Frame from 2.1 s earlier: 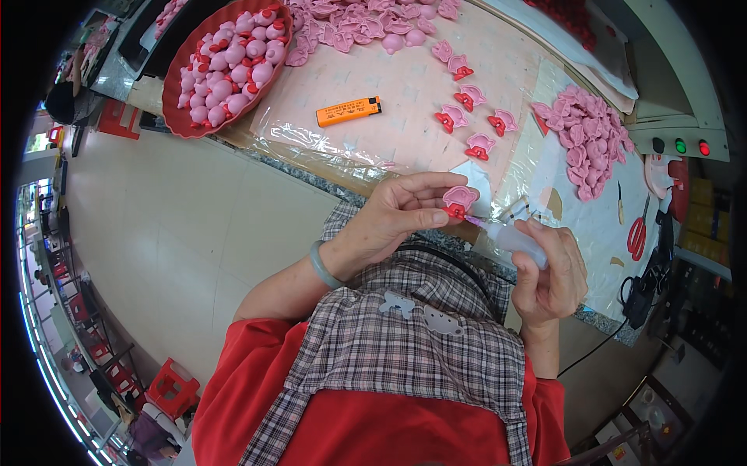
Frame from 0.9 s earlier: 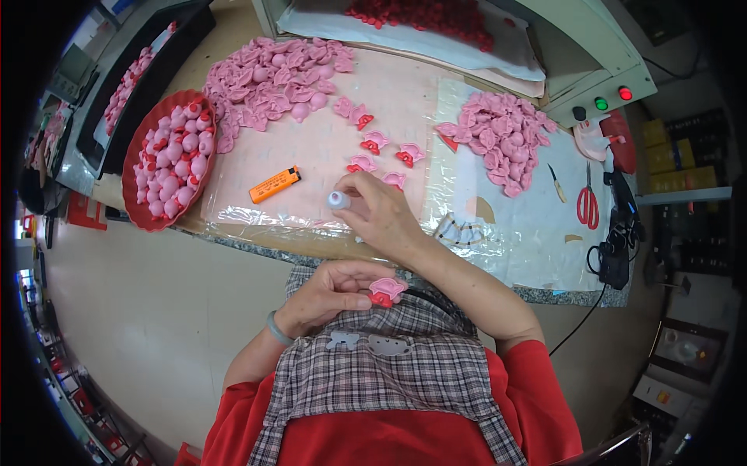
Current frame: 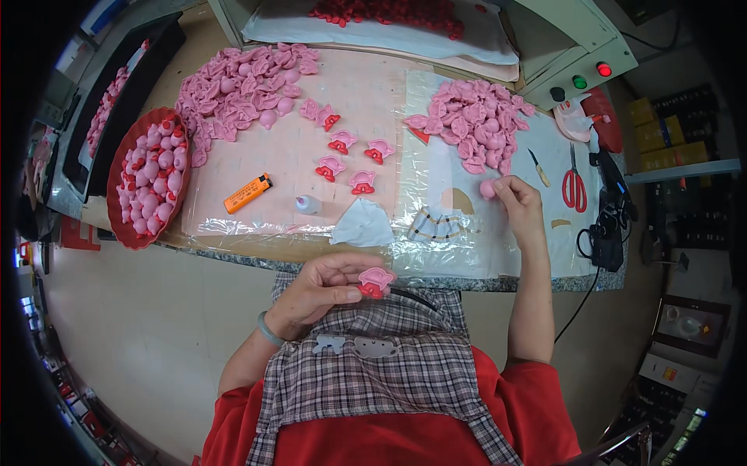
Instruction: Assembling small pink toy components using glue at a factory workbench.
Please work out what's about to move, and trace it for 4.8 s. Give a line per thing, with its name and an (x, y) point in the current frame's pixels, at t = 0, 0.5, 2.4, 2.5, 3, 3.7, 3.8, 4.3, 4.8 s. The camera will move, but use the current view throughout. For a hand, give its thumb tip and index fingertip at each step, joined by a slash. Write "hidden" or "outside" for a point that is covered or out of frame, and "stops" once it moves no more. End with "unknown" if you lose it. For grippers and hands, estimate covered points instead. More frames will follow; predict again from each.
pink toy half with red feet: (375, 282) (375, 271) (378, 248) (377, 248) (383, 249) (385, 256) stops
pink rounded toy shell: (488, 189) (490, 194) (383, 242) (382, 242) (382, 242) (381, 250) stops
left hand: (359, 297)/(379, 260) (362, 277)/(380, 251) (369, 251)/(375, 223) (369, 250)/(375, 223) (370, 256)/(374, 230) (371, 262)/(374, 249) stops
right hand: (492, 185)/(492, 188) (492, 197)/(499, 187) (388, 256)/(379, 228) (388, 255)/(379, 228) (390, 257)/(382, 232) (388, 266)/(385, 240) stops

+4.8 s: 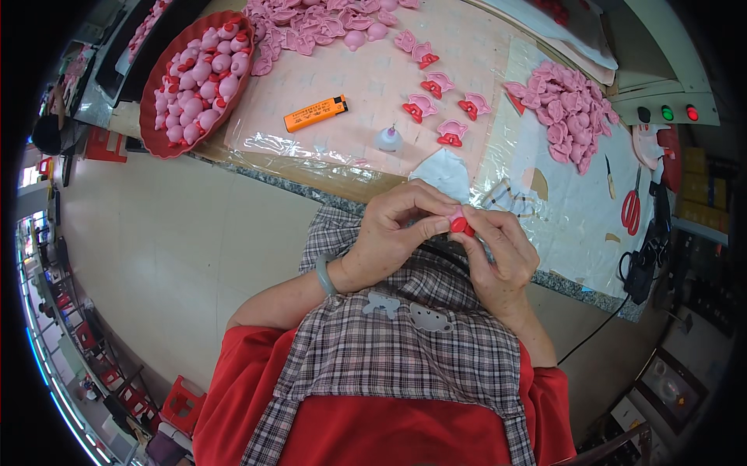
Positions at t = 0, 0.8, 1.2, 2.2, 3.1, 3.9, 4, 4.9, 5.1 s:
left hand: (446, 223)/(451, 211) (452, 230)/(460, 212) (450, 231)/(457, 216) (451, 231)/(460, 198) (450, 238)/(456, 212) (451, 236)/(460, 207) (449, 235)/(457, 207) (442, 216)/(451, 202) (448, 222)/(458, 197)
right hand: (459, 232)/(468, 206) (462, 232)/(471, 207) (461, 233)/(469, 209) (465, 227)/(473, 196) (460, 234)/(468, 226) (466, 231)/(473, 221) (469, 230)/(474, 218) (450, 231)/(466, 206) (455, 226)/(467, 202)

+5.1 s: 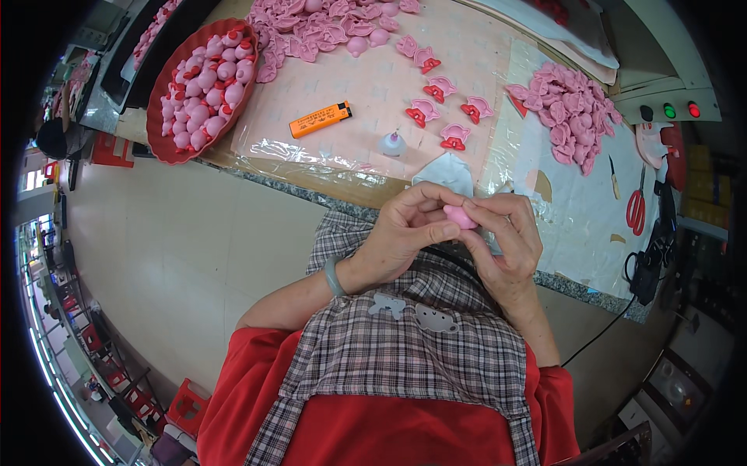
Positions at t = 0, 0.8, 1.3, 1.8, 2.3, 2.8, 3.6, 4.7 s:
pink toy half with red feet: (460, 217) (453, 220) (452, 220) (452, 218) (457, 219) (458, 220) (251, 119) (179, 62)
pink rounded toy shell: (461, 217) (454, 220) (454, 220) (454, 218) (456, 213) (455, 214) (251, 119) (179, 62)
left hand: (451, 226)/(461, 201) (454, 233)/(466, 210) (454, 233)/(464, 210) (455, 231)/(465, 210) (437, 205)/(455, 195) (449, 215)/(451, 199) (272, 119)/(265, 101) (189, 71)/(190, 67)
right hand: (459, 229)/(470, 205) (469, 226)/(477, 220) (468, 227)/(475, 224) (470, 226)/(477, 222) (446, 234)/(469, 199) (452, 229)/(463, 203) (495, 213)/(497, 188) (480, 219)/(474, 205)

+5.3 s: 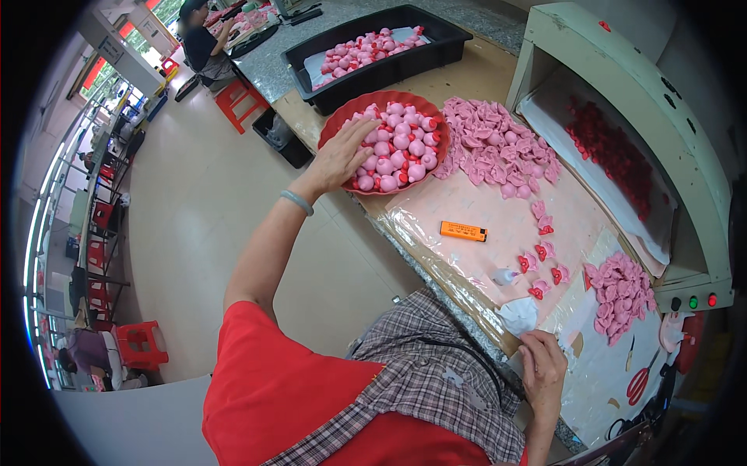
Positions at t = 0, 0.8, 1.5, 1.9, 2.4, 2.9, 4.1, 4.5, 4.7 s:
translucent glue bottle with purple nozzle: (504, 277) (504, 277) (504, 277) (504, 277) (504, 277) (513, 281) (577, 339) stops
pink toy half with red feet: (526, 261) (526, 261) (529, 264) (524, 272) (528, 249) (460, 347) (519, 324) (522, 329) (521, 332)
pink toy half with red feet: (538, 289) (538, 289) (538, 289) (540, 283) (546, 274) stops
left hand: (372, 150)/(380, 124) (447, 192)/(460, 168) (516, 266)/(535, 260) (514, 268)/(533, 267) (516, 248)/(524, 244) (449, 346)/(469, 339) (511, 325)/(532, 309) (512, 333)/(534, 314) (512, 338)/(535, 318)
right hand: (527, 348)/(528, 338) (546, 340)/(550, 329) (525, 325)/(530, 311) (531, 312)/(536, 297) (523, 304)/(535, 282) (504, 292)/(516, 273) (576, 346)/(582, 328) (575, 345)/(592, 320) (579, 349)/(594, 322)

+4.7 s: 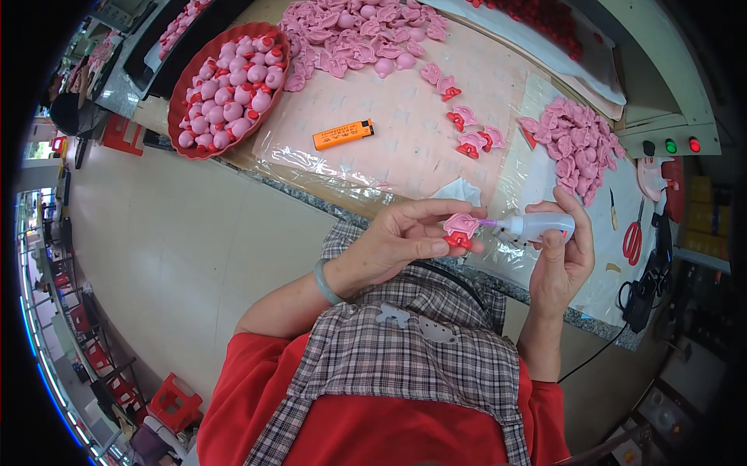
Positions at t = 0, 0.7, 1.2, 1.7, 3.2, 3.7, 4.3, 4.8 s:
translucent glue bottle with purple nozzle: (540, 226) (531, 246) (526, 249) (522, 250) (522, 248) (521, 246) (522, 245) (516, 244)
right hand: (547, 230)/(557, 189) (536, 255)/(557, 208) (527, 257)/(551, 214) (519, 258)/(545, 214) (520, 256)/(546, 214) (516, 254)/(543, 214) (513, 250)/(544, 215) (505, 252)/(537, 216)

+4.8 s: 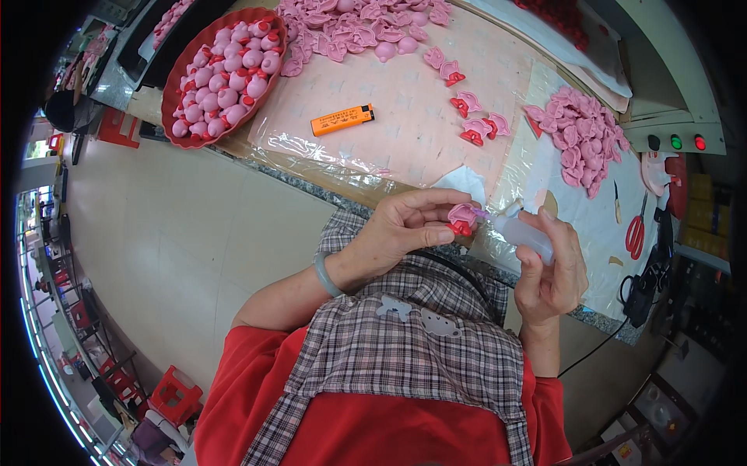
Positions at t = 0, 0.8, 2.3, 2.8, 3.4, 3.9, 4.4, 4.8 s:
translucent glue bottle with purple nozzle: (523, 235) (525, 232) (518, 239) (516, 238) (527, 236) (516, 242) (539, 218) (448, 156)
pink toy half with red feet: (462, 218) (456, 209) (452, 203) (453, 206) (455, 204) (454, 204) (454, 203) (453, 250)
left hand: (450, 234)/(465, 197) (445, 228)/(457, 184) (442, 223)/(451, 181) (445, 225)/(456, 183) (442, 222)/(452, 182) (443, 219)/(454, 180) (440, 217)/(451, 182) (436, 259)/(461, 228)
right hand: (511, 243)/(545, 206) (517, 238)/(547, 206) (506, 246)/(540, 212) (503, 244)/(535, 209) (515, 240)/(547, 207) (507, 247)/(537, 211) (541, 225)/(558, 190) (444, 174)/(448, 141)

